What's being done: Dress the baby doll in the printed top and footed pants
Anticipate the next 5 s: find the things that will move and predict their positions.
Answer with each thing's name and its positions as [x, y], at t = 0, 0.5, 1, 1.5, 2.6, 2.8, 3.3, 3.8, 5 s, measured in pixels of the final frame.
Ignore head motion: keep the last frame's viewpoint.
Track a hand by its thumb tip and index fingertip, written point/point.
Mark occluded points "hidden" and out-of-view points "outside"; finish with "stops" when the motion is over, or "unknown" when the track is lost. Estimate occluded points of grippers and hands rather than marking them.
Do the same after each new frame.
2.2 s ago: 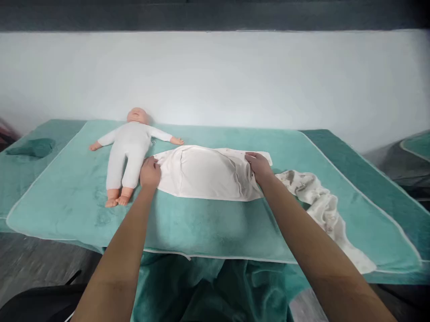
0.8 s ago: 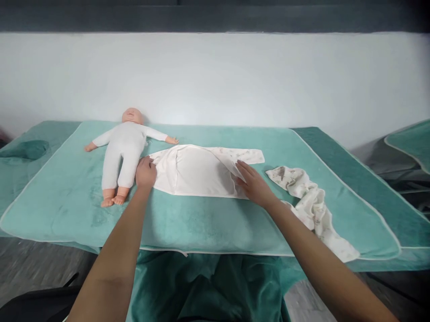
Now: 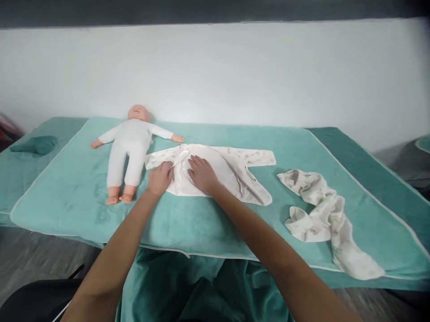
left hand: [173, 168]/[172, 166] [210, 190]/[211, 177] [193, 198]/[194, 197] [189, 197]/[192, 193] [196, 198]/[193, 189] [188, 194]/[189, 191] [171, 195]/[165, 186] [168, 193]/[169, 191] [176, 195]/[178, 189]

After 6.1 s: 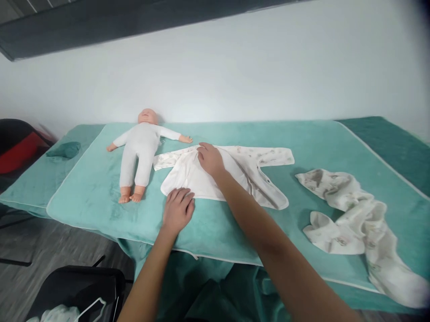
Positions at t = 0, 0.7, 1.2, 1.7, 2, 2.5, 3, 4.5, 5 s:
baby doll with white cloth body: [142, 141] [142, 141] [142, 141] [142, 141] [142, 141] [142, 141] [142, 141] [155, 144] [226, 159]
printed long-sleeved baby top: [219, 174] [220, 173] [219, 172] [216, 173] [208, 176] stops
left hand: [192, 201]/[196, 195] [190, 201]/[195, 196] [189, 201]/[195, 196] [193, 204]/[197, 197] [191, 202]/[192, 200] [181, 198]/[184, 198] [189, 198]/[187, 201] [139, 145]/[142, 138] [215, 168]/[205, 156]
right hand: [200, 154]/[195, 150] [203, 156]/[199, 150] [213, 146]/[209, 145] [206, 156]/[205, 150] [199, 176]/[201, 162] [210, 207]/[204, 192] [239, 211]/[235, 202] [149, 119]/[153, 124] [222, 126]/[226, 122]

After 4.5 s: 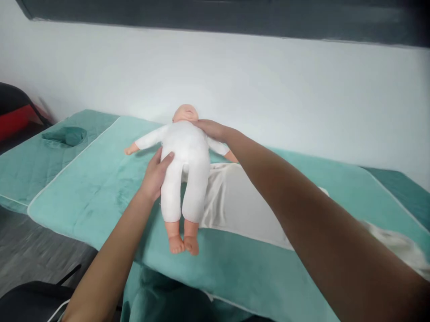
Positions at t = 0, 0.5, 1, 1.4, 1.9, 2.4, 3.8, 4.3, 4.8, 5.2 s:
baby doll with white cloth body: [185, 152] [280, 193] [271, 198] [267, 200] [273, 201] [265, 200] [278, 195] [274, 195] [272, 200] [278, 201]
printed long-sleeved baby top: [240, 202] [240, 202] [240, 202] [240, 202] [236, 203] [232, 205] [231, 203] [287, 223] [230, 187] [264, 193]
left hand: [175, 153]/[174, 143] [274, 204]/[249, 182] unknown
right hand: [187, 123]/[184, 128] [273, 150]/[269, 145] [258, 155]/[259, 142] [227, 174]/[221, 171] [227, 172]/[223, 168] [224, 175]/[223, 170] [285, 178]/[285, 170] [275, 186]/[273, 165] [271, 179]/[267, 169] [271, 180]/[266, 169]

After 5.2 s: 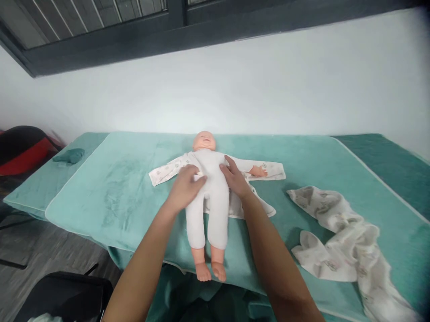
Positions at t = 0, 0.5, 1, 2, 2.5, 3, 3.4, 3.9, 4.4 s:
baby doll with white cloth body: [208, 181] [208, 181] [208, 181] [196, 184] [197, 187] [201, 186] stops
printed long-sleeved baby top: [192, 174] [202, 181] [201, 183] [216, 184] [222, 184] [204, 182] [203, 180] stops
left hand: [205, 179]/[202, 180] [198, 159]/[201, 157] [220, 153]/[222, 151] [211, 158]/[221, 153] [218, 162]/[222, 155] [208, 155]/[218, 156] [185, 163]/[188, 162] [165, 177]/[169, 173] [151, 172]/[151, 171]

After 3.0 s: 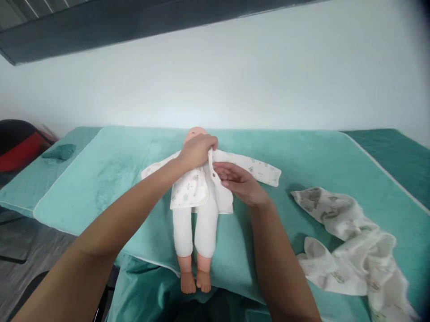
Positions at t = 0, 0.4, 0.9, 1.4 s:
left hand: [205, 153]/[216, 153] [179, 160]/[183, 159] [159, 175]/[164, 171] [145, 170]/[144, 168]
right hand: [222, 183]/[214, 165] [228, 173]/[221, 166] [227, 172]/[225, 173] [249, 187]/[253, 181]

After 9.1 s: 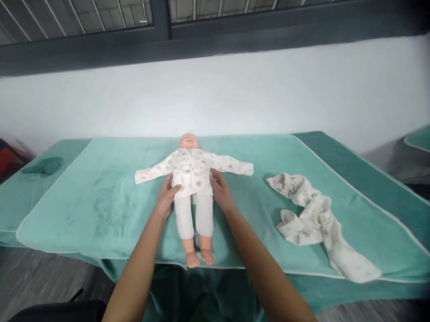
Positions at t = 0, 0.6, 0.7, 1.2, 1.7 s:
baby doll with white cloth body: [192, 177] [195, 159] stops
printed long-sleeved baby top: [192, 171] [195, 155] stops
printed footed baby pants: [316, 213] [316, 213] [316, 213] [316, 213] [302, 219]
left hand: [182, 184]/[175, 173] [184, 165]/[179, 157] [182, 165]/[179, 158] [177, 177]/[177, 174] [178, 190]/[178, 186]
right hand: [210, 176]/[208, 170] [211, 159]/[209, 156] [212, 161]/[210, 158] [237, 190]/[232, 182] [297, 201]/[293, 194]

